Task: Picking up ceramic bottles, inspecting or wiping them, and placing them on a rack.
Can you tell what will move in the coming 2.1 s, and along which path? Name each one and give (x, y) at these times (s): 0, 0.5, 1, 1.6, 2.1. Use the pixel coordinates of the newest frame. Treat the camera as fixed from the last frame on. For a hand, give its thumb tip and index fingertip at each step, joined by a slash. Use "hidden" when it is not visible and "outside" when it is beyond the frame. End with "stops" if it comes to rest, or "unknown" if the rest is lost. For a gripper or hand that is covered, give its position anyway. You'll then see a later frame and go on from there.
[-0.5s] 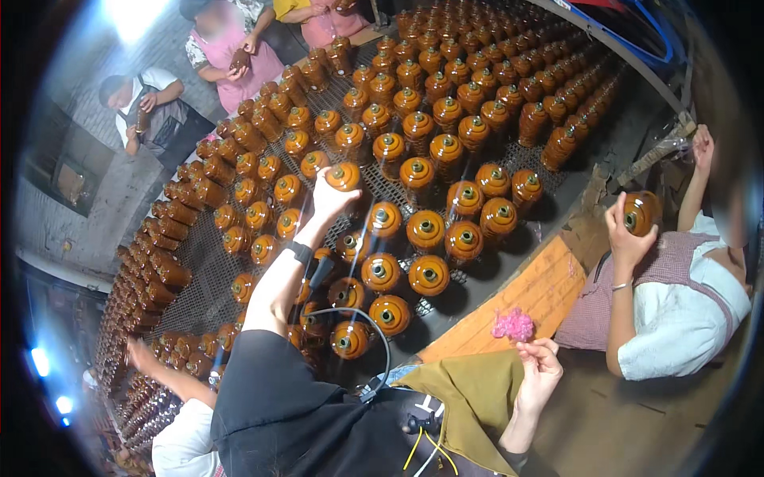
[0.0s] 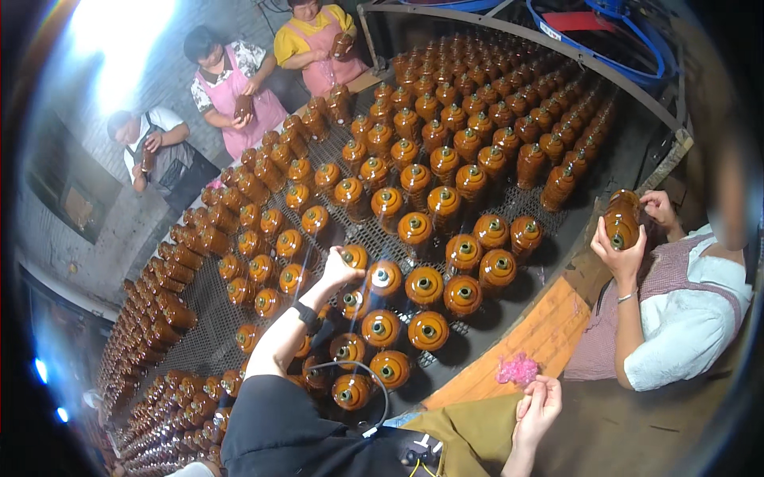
brown glazed ceramic bottle: (414, 233) (413, 225) (405, 204) (500, 320) (503, 326)
left hand: (365, 273)/(341, 248) (427, 237)/(404, 206) (404, 218)/(368, 172) (471, 295)/(509, 292) (466, 298)/(500, 291)
right hand: (542, 383)/(538, 380) (545, 384)/(535, 377) (539, 387)/(531, 382) (514, 375)/(535, 358) (517, 383)/(536, 375)

